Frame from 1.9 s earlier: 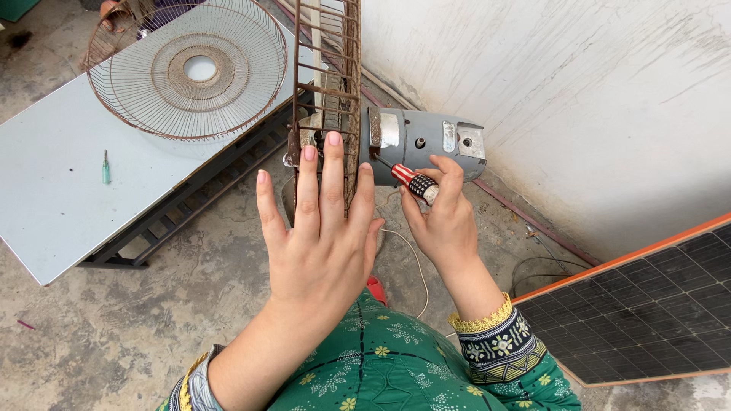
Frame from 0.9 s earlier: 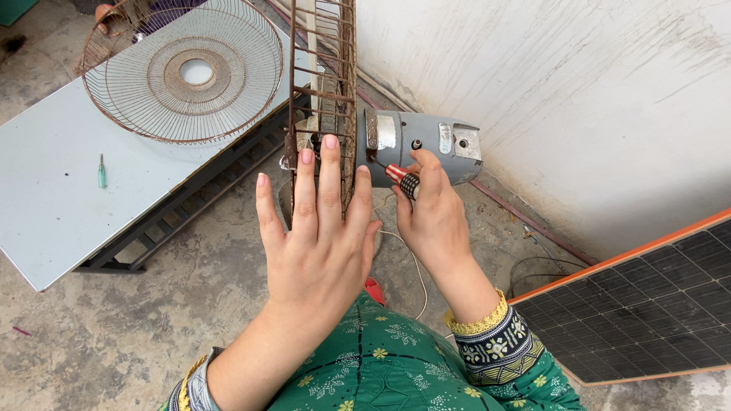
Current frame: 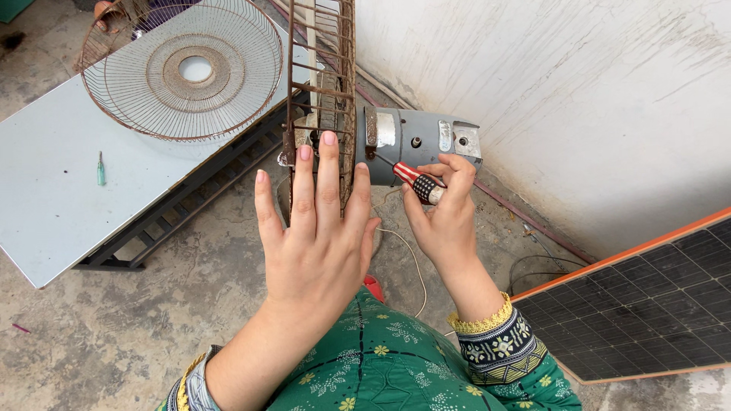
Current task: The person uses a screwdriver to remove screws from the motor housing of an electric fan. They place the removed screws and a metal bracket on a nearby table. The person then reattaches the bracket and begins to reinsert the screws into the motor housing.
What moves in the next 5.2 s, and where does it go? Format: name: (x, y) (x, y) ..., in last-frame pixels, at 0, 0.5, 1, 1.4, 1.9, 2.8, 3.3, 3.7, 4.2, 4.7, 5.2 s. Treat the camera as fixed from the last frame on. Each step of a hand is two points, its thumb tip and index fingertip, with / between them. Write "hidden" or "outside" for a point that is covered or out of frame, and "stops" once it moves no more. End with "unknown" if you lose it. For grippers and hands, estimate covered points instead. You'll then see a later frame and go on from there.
red flag-patterned screwdriver: (410, 176) (410, 174) (409, 171) (410, 171) (409, 170) (406, 169) (395, 177) (399, 178) (425, 175) (467, 153) (385, 339)
left hand: (372, 219)/(358, 168) (371, 219)/(359, 167) (373, 220)/(359, 167) (374, 220)/(360, 168) (374, 221)/(360, 168) (372, 219)/(360, 167) (372, 220)/(360, 168) (372, 220)/(359, 168) (369, 220)/(356, 170) (412, 235)/(401, 205) (410, 368)/(350, 340)
right hand: (406, 185)/(442, 157) (408, 180)/(444, 155) (404, 174)/(443, 150) (406, 174)/(443, 149) (406, 173)/(444, 150) (402, 175)/(439, 150) (396, 190)/(407, 154) (406, 193)/(412, 159) (429, 189)/(459, 154) (482, 192)/(550, 163) (418, 363)/(482, 355)

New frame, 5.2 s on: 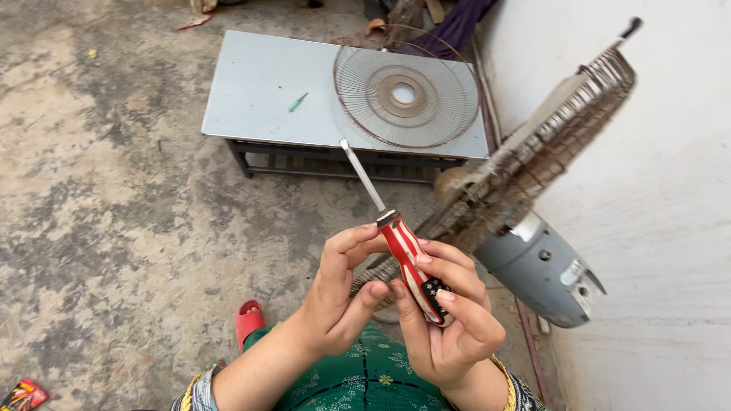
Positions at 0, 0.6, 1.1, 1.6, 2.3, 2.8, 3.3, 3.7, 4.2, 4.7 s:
red flag-patterned screwdriver: (396, 236) (186, 164) (200, 104) (291, 85) (332, 142) (343, 133) outside stops
small green screwdriver: (297, 103) (297, 103) (297, 103) (297, 103) (297, 103) (297, 103) (327, 84) (325, 74) outside outside
left hand: (383, 284)/(371, 227) (191, 184)/(162, 149) (201, 117)/(180, 99) (265, 87)/(256, 76) (294, 79)/(287, 72) (288, 86)/(280, 82) (288, 82)/(279, 76) (292, 70)/(286, 64) (290, 47)/(289, 39) (306, 19)/(309, 2)
right hand: (392, 284)/(447, 293) (184, 219)/(194, 176) (189, 130)/(211, 96) (280, 95)/(296, 81) (326, 148)/(329, 144) (331, 137)/(335, 134) (330, 136)/(340, 133) (325, 130)/(337, 128) (337, 91)/(351, 91) (371, 23)/(394, 24)

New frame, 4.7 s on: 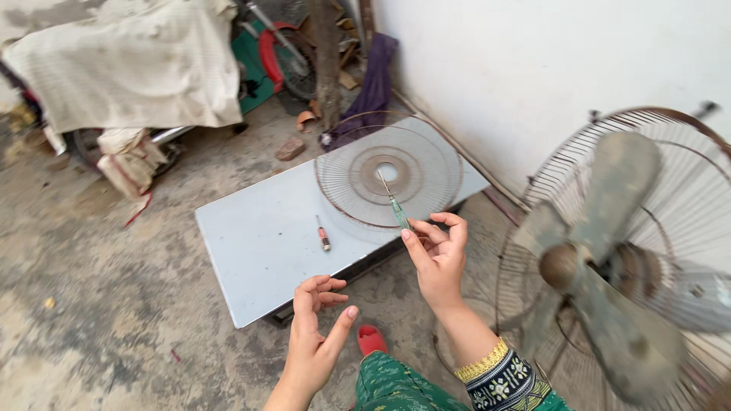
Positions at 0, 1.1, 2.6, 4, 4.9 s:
small green screwdriver: (396, 207) (627, 293) (539, 257) (533, 250) (534, 249)
gray pedestal fan with rusty cage: (605, 267) (605, 267) (419, 205) (428, 204) hidden
left hand: (353, 309)/(328, 276) (545, 375)/(560, 351) (515, 327)/(518, 295) (517, 330)/(522, 293) unknown
right hand: (408, 234)/(434, 218) (611, 290)/(643, 284) (517, 253)/(541, 242) (517, 251)/(535, 230) (520, 251)/(534, 231)

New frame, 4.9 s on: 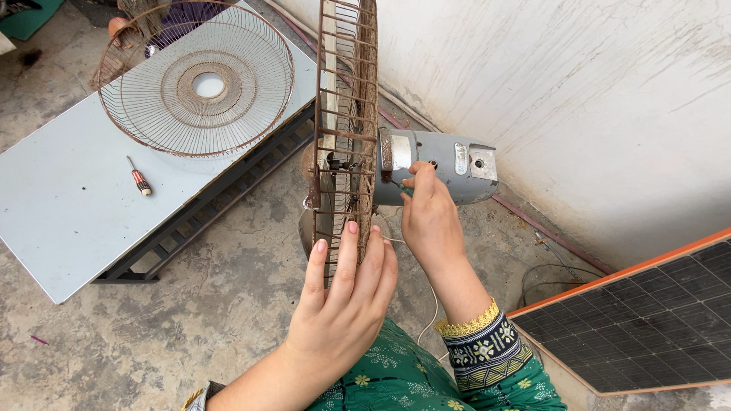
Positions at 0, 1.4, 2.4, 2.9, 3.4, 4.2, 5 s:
small green screwdriver: (404, 188) (403, 187) (412, 176) (416, 179) (432, 161) (443, 160) (444, 158)
rusty metal bracket: (386, 153) (386, 153) (386, 153) (386, 153) (386, 153) (386, 153) (408, 161)
right hand: (410, 194)/(416, 169) (415, 194)/(414, 171) (409, 180)/(419, 154) (412, 182)/(427, 159) (446, 172)/(462, 166) (451, 172)/(461, 160) (438, 160)/(435, 137)

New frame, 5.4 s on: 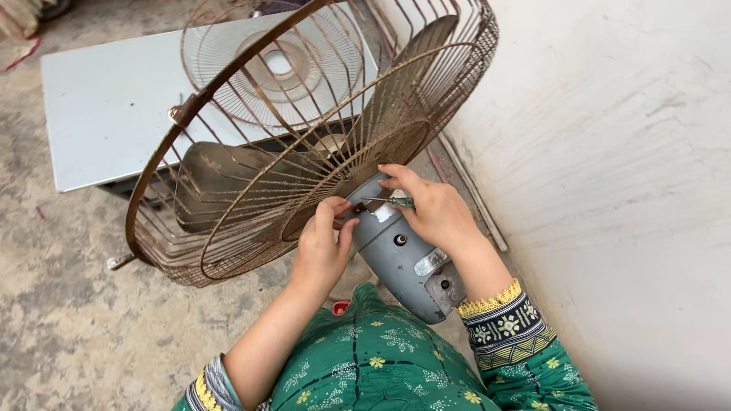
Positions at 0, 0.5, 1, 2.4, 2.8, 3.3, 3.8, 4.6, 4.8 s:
small green screwdriver: (396, 202) (396, 201) (405, 202) (414, 200) (415, 203) (416, 203) (431, 196) (504, 174) (503, 174)
rusty metal bracket: (375, 203) (377, 206) (382, 205) (389, 202) (389, 203) (390, 203) (400, 199) (467, 166) (464, 165)
small dark screw: (358, 209) (360, 212) (364, 212) (371, 211) (369, 211) (365, 213) (363, 219) (354, 234) (350, 238)
left hand: (352, 221)/(339, 202) (355, 217)/(341, 199) (359, 220)/(344, 200) (364, 220)/(366, 207) (362, 220)/(363, 212) (362, 221)/(360, 215) (360, 223)/(358, 219) (351, 239)/(348, 234) (346, 246)/(344, 238)
right hand: (399, 205)/(385, 164) (395, 205)/(378, 166) (408, 204)/(389, 166) (419, 202)/(405, 155) (419, 204)/(404, 158) (420, 204)/(406, 158) (429, 198)/(426, 150) (491, 173)/(513, 133) (489, 173)/(510, 132)

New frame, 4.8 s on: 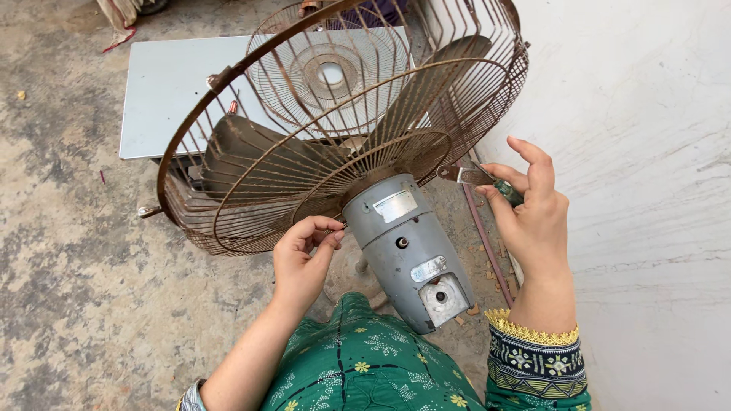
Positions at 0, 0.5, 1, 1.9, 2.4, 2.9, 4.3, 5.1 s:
small green screwdriver: (503, 187) (487, 211) (312, 289) (135, 233) (158, 138) (186, 97) (282, 68) (311, 104)
rusty metal bracket: (468, 176) (441, 193) (267, 253) (102, 204) (142, 113) (177, 77) (274, 66) (306, 102)
small dark screw: (344, 227) (319, 244) (207, 276) (154, 247) (176, 164) (169, 104) (239, 79) (289, 119)
left hand: (339, 235)/(339, 227) (314, 249)/(313, 239) (199, 281)/(195, 274) (150, 257)/(148, 245) (171, 172)/(171, 161) (164, 109)/(164, 101) (236, 78)/(238, 78) (287, 119)/(287, 118)
right hand: (490, 185)/(514, 145) (467, 196)/(505, 161) (305, 261)/(318, 234) (151, 221)/(123, 185) (170, 142)/(160, 101) (190, 99)/(195, 67) (278, 70)/(287, 62) (309, 106)/(315, 99)

